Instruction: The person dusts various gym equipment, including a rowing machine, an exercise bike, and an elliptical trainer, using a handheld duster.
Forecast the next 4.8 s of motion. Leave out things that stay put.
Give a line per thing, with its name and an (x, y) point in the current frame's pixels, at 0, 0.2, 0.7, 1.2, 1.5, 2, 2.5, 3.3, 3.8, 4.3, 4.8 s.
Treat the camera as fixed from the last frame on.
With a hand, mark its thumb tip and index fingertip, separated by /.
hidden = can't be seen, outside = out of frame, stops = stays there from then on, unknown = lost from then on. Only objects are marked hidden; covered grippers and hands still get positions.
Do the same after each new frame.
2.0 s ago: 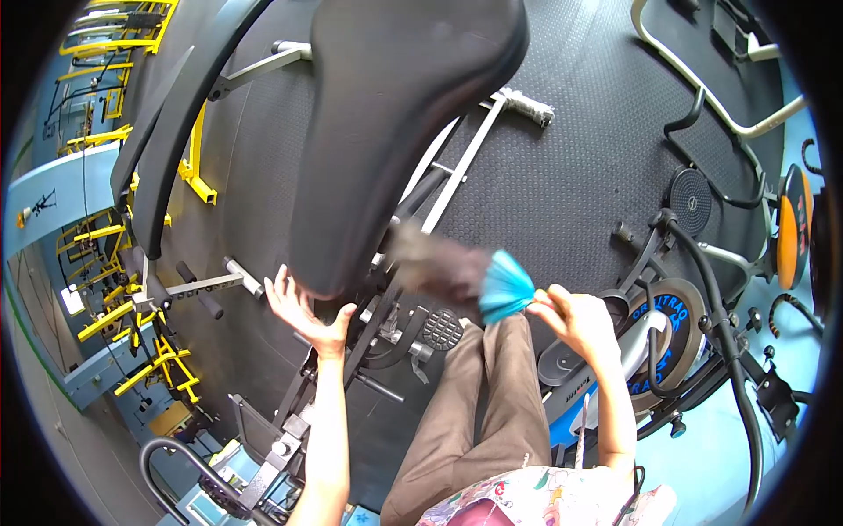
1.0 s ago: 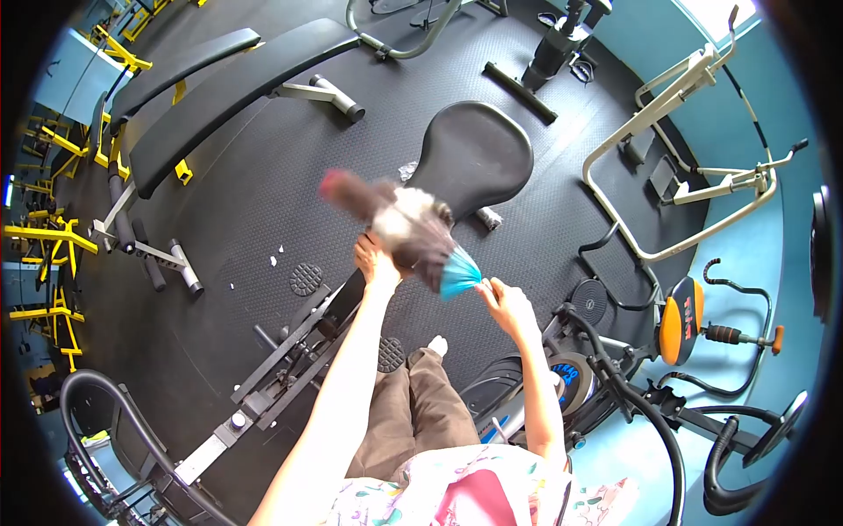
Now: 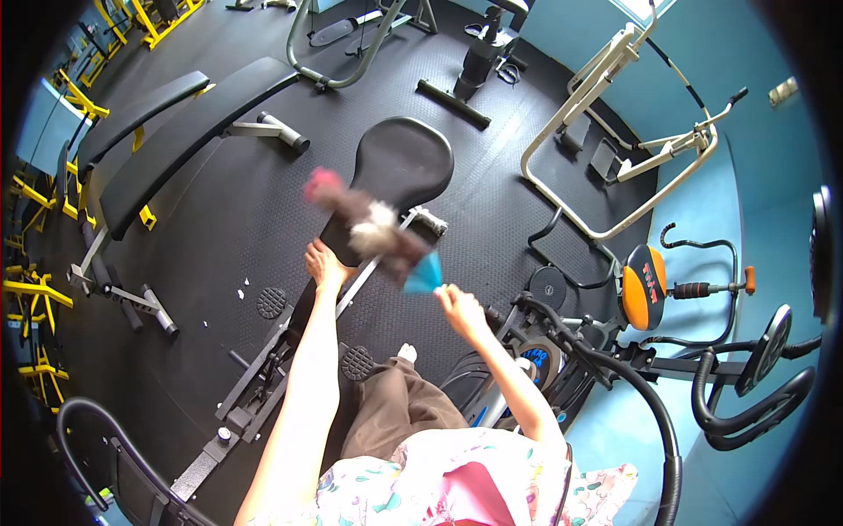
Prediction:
feather duster with teal collar and pink tip: (378, 234) (429, 186) (433, 184) (566, 251) (566, 390) outside outside outside outside outside outside
left hand: (352, 267)/(316, 241) (354, 269)/(317, 237) (356, 269)/(319, 237) (354, 278)/(323, 248) (385, 259)/(368, 242) (459, 352)/(463, 340) outside stops
right hand: (439, 289)/(448, 295) (441, 264)/(444, 271) (455, 259)/(456, 268) (551, 335)/(540, 346) (521, 458)/(507, 464) outside outside outside outside outside outside

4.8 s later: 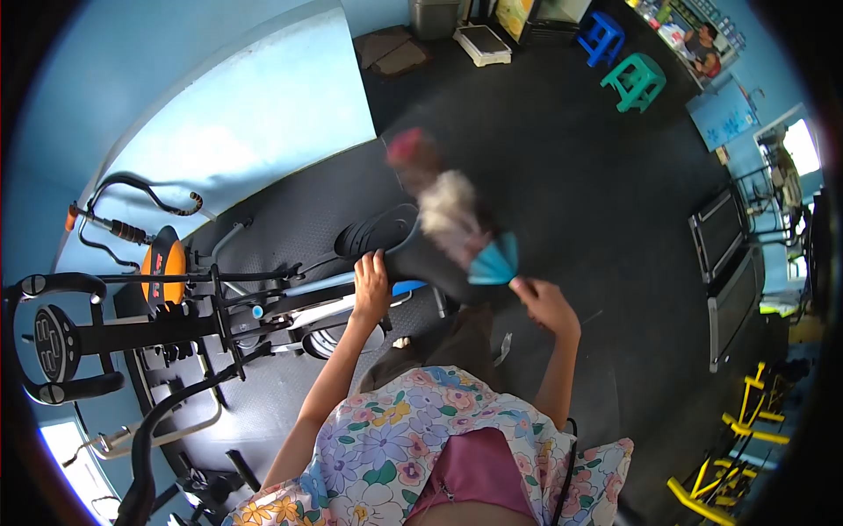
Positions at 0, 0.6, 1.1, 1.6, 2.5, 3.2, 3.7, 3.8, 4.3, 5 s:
feather duster with teal collar and pink tip: (452, 210) (450, 209) (452, 238) (528, 254) (544, 204) (551, 177) (516, 152) (519, 142) (455, 168) (438, 240)
left hand: (385, 283)/(379, 249) (386, 220)/(367, 201) unknown
right hand: (520, 277)/(522, 288) (529, 175)/(540, 184) (535, 191)/(539, 190) (581, 204)/(580, 202) unknown

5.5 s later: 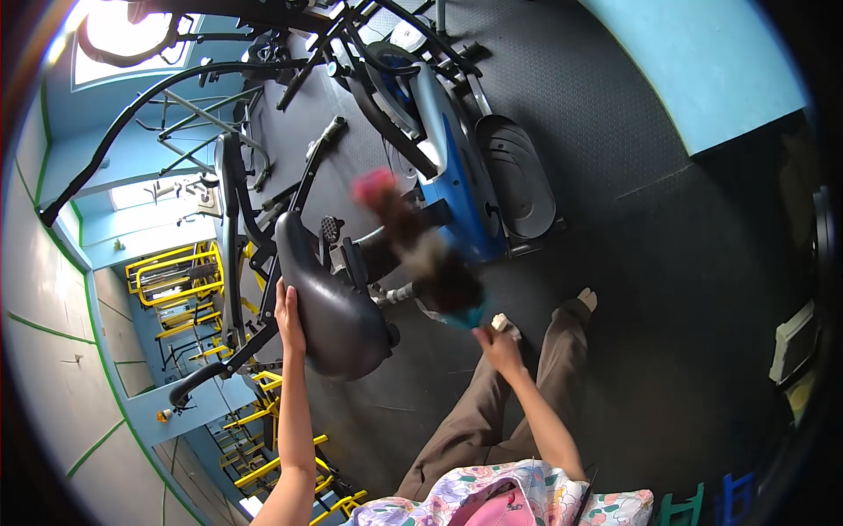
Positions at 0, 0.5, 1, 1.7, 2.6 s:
feather duster with teal collar and pink tip: (427, 255) (393, 251) (406, 258) (420, 236) (381, 261)
right hand: (476, 327)/(483, 331) (441, 322)/(451, 324) (463, 325)/(474, 330) (466, 312)/(476, 321) (445, 333)/(454, 341)

